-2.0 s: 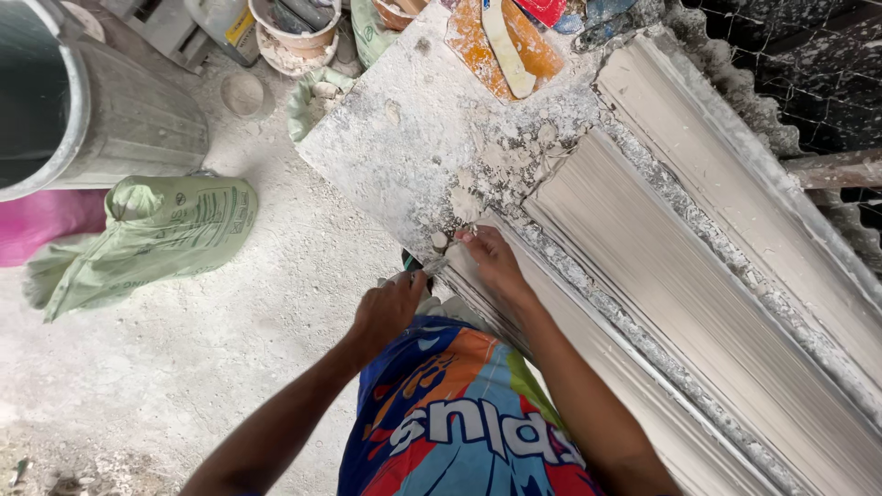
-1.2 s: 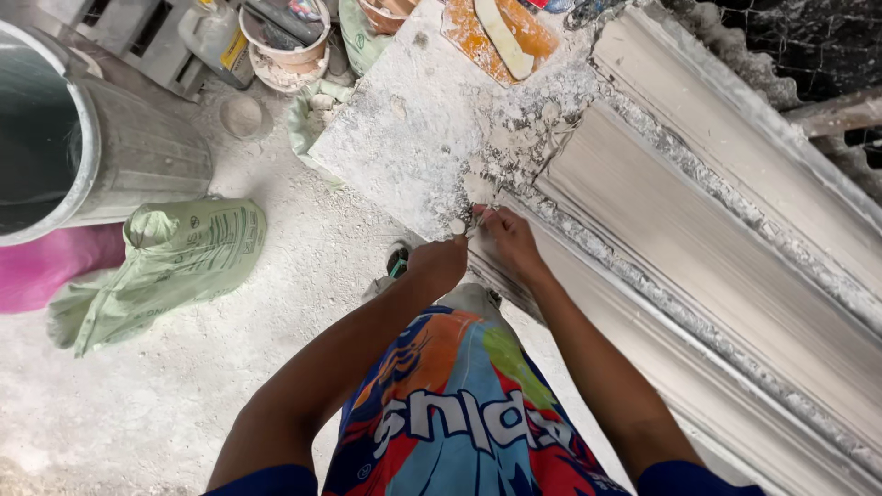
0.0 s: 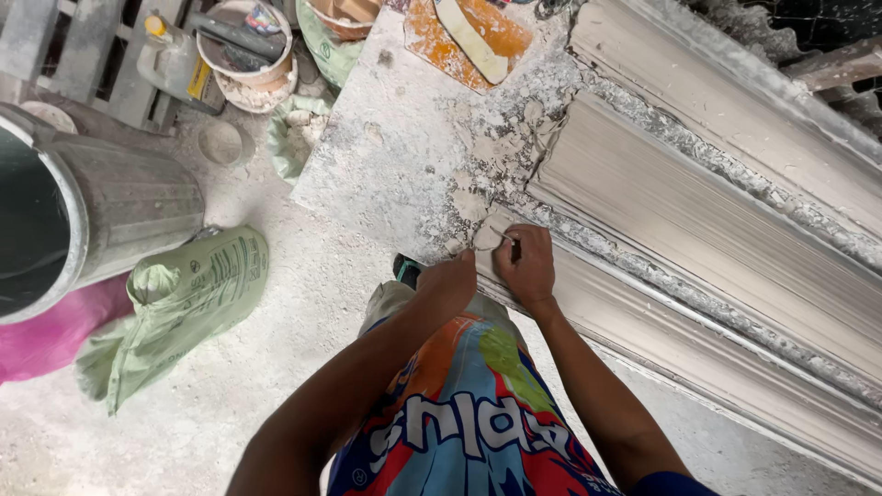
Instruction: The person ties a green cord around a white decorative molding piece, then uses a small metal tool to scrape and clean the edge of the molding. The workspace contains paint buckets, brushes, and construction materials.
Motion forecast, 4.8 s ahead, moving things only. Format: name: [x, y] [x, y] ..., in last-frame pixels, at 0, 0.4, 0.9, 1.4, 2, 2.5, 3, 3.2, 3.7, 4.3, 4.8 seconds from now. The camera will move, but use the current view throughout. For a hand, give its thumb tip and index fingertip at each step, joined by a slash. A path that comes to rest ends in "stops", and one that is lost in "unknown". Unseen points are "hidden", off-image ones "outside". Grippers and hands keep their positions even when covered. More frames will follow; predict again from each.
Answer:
metal putty knife: [471, 249] [468, 249] [472, 233] [470, 245] [488, 232] [491, 232] [474, 222] [485, 226] [467, 180] [513, 188] [513, 193]
small thin metal pick: [503, 236] [499, 237] [499, 234] [492, 236] [505, 233] [506, 240] [497, 238] [498, 239] [507, 242] [575, 263] hidden
left hand: [466, 270]/[462, 259] [449, 273]/[447, 257] [461, 256]/[457, 249] [455, 271]/[452, 255] [477, 251]/[474, 240] [481, 255]/[476, 238] [462, 240]/[460, 228] [478, 250]/[470, 229] [456, 207]/[451, 185] [514, 218]/[508, 203] [498, 210]/[499, 194]
right hand: [506, 243]/[509, 237] [497, 240]/[507, 243] [500, 241]/[505, 243] [496, 244]/[499, 240] [504, 240]/[508, 235] [500, 246]/[507, 243] [493, 242]/[501, 246] [494, 243]/[500, 244] [512, 247]/[511, 239] [570, 279]/[566, 245] [521, 199]/[563, 136]

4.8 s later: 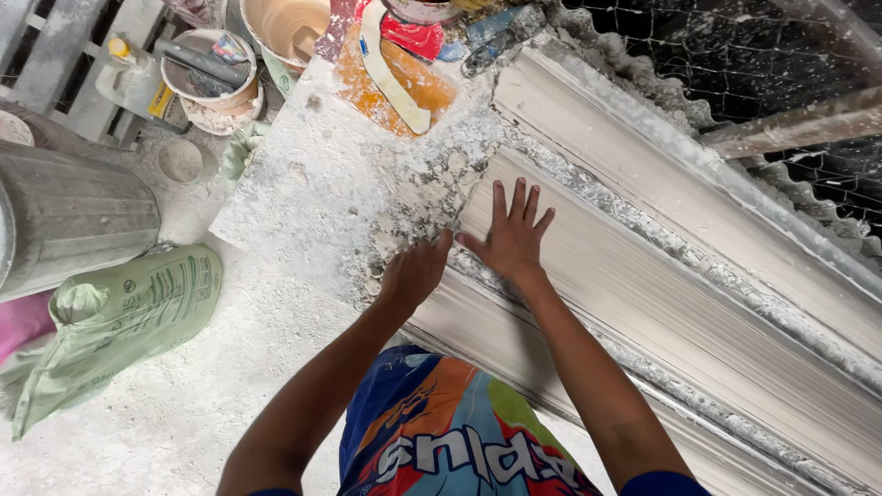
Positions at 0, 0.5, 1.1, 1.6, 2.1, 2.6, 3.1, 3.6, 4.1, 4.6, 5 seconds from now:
metal putty knife: [449, 234] [457, 237] [459, 227] [463, 227] [464, 219] [464, 222] [464, 223] [471, 213] [465, 216] [470, 205] [460, 218]
left hand: [434, 249]/[436, 234] [440, 257]/[445, 238] [440, 247]/[444, 230] [448, 246]/[450, 233] [447, 235]/[453, 217] [451, 236]/[452, 225] [449, 237]/[452, 220] [461, 230]/[460, 223] [449, 230]/[451, 217] [459, 222]/[462, 211] [447, 231]/[448, 218]
right hand: [456, 241]/[500, 183] [463, 251]/[504, 196] [467, 235]/[507, 186] [468, 236]/[506, 193] [470, 224]/[509, 182] [467, 230]/[505, 190] [472, 229]/[505, 187] [471, 224]/[507, 186] [468, 222]/[505, 183] [469, 215]/[508, 177] [465, 223]/[504, 185]

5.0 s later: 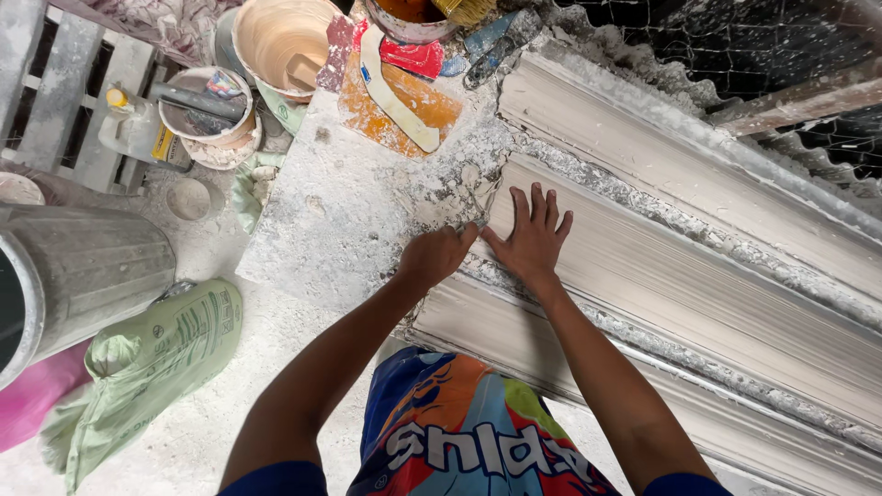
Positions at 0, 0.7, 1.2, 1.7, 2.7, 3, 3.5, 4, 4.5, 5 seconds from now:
metal putty knife: [475, 226] [471, 221] [436, 239] [446, 234] [491, 192] [489, 201] [487, 179] [490, 178] [493, 178] [476, 185]
left hand: [464, 240]/[463, 227] [464, 240]/[459, 218] [438, 255]/[427, 241] [444, 252]/[433, 237] [471, 210]/[479, 191] [471, 223]/[479, 199] [473, 204]/[476, 185] [490, 198]/[480, 187] [479, 200]/[476, 183] [488, 181]/[488, 168]
right hand: [481, 231]/[515, 188] [481, 227]/[511, 185] [468, 204]/[478, 203] [478, 181]/[481, 200] [509, 207]/[528, 178] [500, 218]/[518, 189] [501, 207]/[518, 179] stops

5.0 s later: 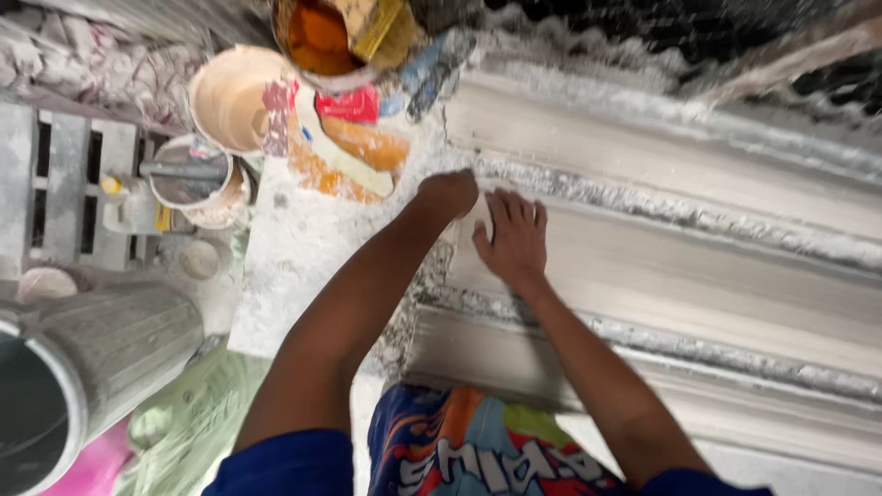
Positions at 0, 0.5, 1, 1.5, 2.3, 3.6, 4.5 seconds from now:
metal putty knife: [449, 208] [430, 222] [427, 272] [424, 276] [419, 242] [481, 263] [433, 287]
small thin metal pick: hidden hidden hidden [518, 232] [468, 214] [475, 222] [489, 225]
left hand: [465, 197]/[463, 183] [423, 240]/[419, 227] [420, 293]/[422, 272] [424, 301]/[423, 296] [418, 261]/[409, 243] [474, 293]/[467, 284] [415, 334]/[425, 297]
right hand: [480, 223]/[491, 192] [486, 225]/[494, 195] [493, 219]/[499, 190] [520, 241]/[521, 217] [451, 214]/[467, 231] [483, 226]/[481, 219] [488, 236]/[479, 232]

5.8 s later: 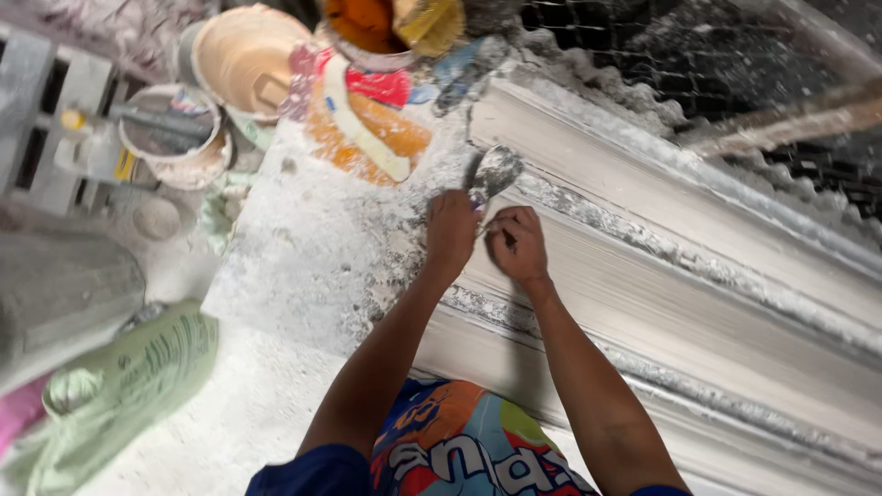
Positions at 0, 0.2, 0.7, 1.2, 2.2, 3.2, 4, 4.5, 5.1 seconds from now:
metal putty knife: [491, 178] [505, 177] [512, 177] [237, 189] [449, 257] [464, 270] [462, 263] [476, 251] [471, 245]
small thin metal pick: [489, 227] [497, 223] [505, 221] [504, 219] [486, 229] [485, 242] [483, 248] [484, 239] [488, 231]
left hand: [481, 215]/[466, 200] [472, 210]/[468, 196] [483, 213]/[482, 198] [293, 222]/[258, 213] [431, 289]/[425, 266] [444, 299]/[440, 285] [441, 282]/[441, 267] [458, 266]/[457, 258] [453, 261]/[453, 250]
right hand: [494, 228]/[491, 227] [501, 224]/[493, 222] [506, 216]/[501, 215] [509, 213]/[504, 212] [490, 234]/[483, 232] [491, 255]/[487, 245] [483, 253]/[487, 245] [488, 245]/[490, 234] [493, 235]/[494, 226]

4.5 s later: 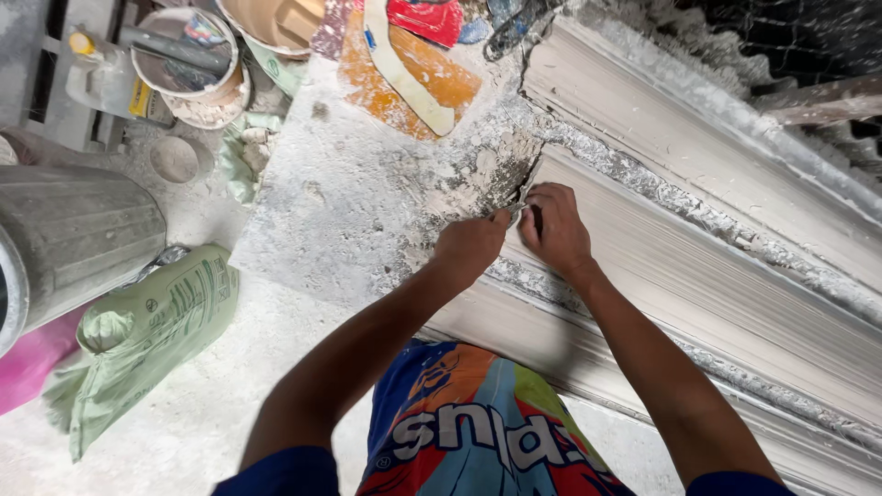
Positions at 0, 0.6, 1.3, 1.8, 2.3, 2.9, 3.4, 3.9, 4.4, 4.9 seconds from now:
metal putty knife: [511, 215] [506, 208] [515, 189] [515, 189] [512, 187] [516, 181] [501, 205] [514, 198] [514, 185] [510, 198]
small thin metal pick: [524, 204] [528, 195] [530, 182] [528, 183] [529, 179] [527, 180] [527, 185] [528, 188] [531, 180] [526, 188]
left hand: [491, 229]/[491, 221] [486, 224]/[486, 212] [495, 212]/[492, 200] [494, 215]/[496, 202] [496, 208]/[493, 198] [502, 208]/[505, 187] [480, 227]/[482, 214] [492, 225]/[493, 215] [495, 215]/[494, 199] [486, 226]/[486, 214]
right hand: [527, 210]/[531, 199] [534, 199]/[535, 190] [538, 185]/[536, 179] [535, 187]/[534, 182] [536, 185]/[536, 180] [533, 183]/[534, 178] [533, 193]/[531, 180] [530, 196]/[530, 187] [538, 187]/[537, 170] [530, 199]/[531, 185]

